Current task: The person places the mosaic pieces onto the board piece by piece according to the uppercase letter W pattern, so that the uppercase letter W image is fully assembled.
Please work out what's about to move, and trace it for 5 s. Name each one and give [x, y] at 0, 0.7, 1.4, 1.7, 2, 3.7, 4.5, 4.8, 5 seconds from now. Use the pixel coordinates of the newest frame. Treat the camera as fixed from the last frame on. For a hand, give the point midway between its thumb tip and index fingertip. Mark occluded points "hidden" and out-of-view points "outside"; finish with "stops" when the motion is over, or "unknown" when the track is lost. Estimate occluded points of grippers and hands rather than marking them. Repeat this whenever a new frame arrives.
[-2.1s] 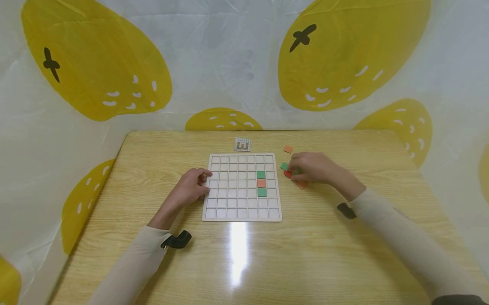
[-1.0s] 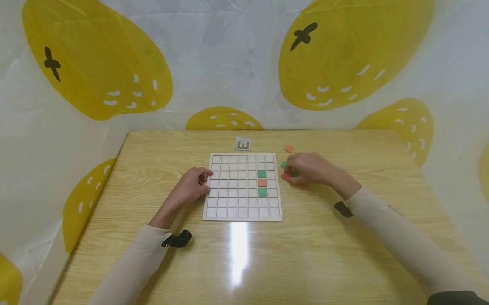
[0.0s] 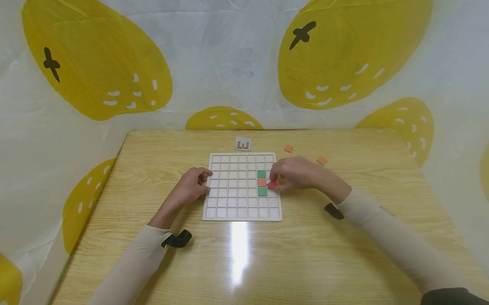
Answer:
red quarter-circle tile: [272, 185] [265, 194] [261, 198] stops
right hand: [279, 187] [271, 195] [268, 199] [268, 201] [268, 204] [272, 199] [285, 184] [290, 175] [292, 170]

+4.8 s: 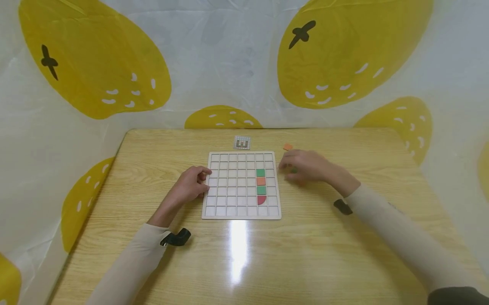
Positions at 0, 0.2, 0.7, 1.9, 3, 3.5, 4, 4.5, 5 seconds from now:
green square tile: [284, 163] [284, 163] [284, 163] [285, 166] [278, 169] [272, 172] [265, 178] [260, 183] [255, 192]
right hand: [289, 174] [291, 169] [292, 165] [292, 168] [283, 171] [278, 176] [271, 180] [265, 185] [260, 193]

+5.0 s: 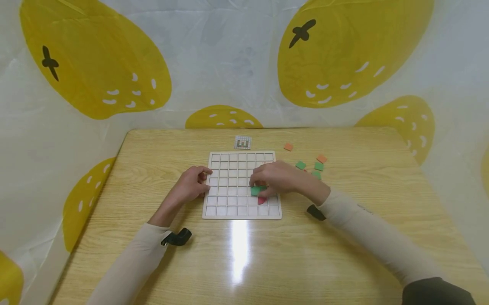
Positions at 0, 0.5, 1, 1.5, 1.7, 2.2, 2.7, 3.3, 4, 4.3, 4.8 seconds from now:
right hand: [261, 193] [259, 199] [258, 201] [257, 203] [257, 203] [258, 201] [267, 195] [286, 184] [307, 167] [318, 161] [324, 159]

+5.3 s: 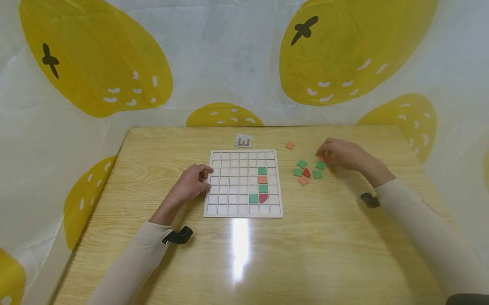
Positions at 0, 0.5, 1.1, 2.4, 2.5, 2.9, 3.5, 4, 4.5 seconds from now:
orange square tile: [322, 158] [321, 158] [320, 156] [304, 156] [301, 157] [293, 160] [282, 165] [274, 170] [266, 175]
right hand: [327, 160] [327, 158] [327, 157] [312, 158] [309, 159] [300, 163] [287, 166] [278, 170] [272, 176]

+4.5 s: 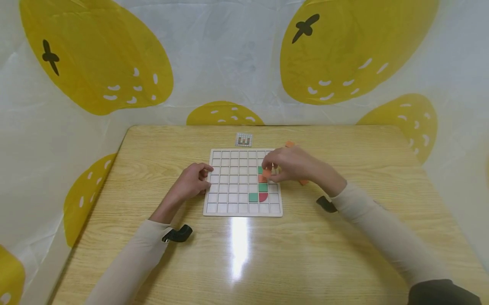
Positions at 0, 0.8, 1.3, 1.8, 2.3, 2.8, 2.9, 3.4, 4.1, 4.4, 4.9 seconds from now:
orange square tile: [266, 174] [256, 183] [251, 188] [246, 193] [243, 197] stops
right hand: [272, 175] [262, 184] [257, 190] [252, 194] [249, 198] [248, 200] [248, 200] [252, 192] [283, 171] [295, 166] [307, 165]

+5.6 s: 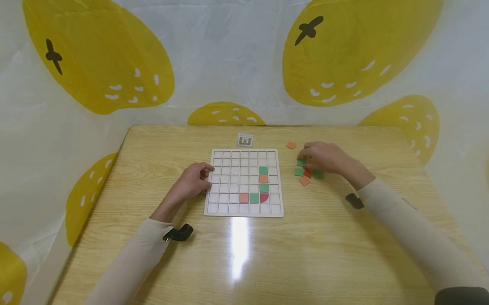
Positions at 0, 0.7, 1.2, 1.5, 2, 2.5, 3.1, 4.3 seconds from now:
green square tile: [301, 163] [299, 163] [298, 162] [298, 162] [296, 162] [287, 162] [276, 166] [255, 180]
right hand: [308, 165] [306, 165] [306, 164] [305, 165] [303, 164] [294, 165] [282, 169] [261, 181]

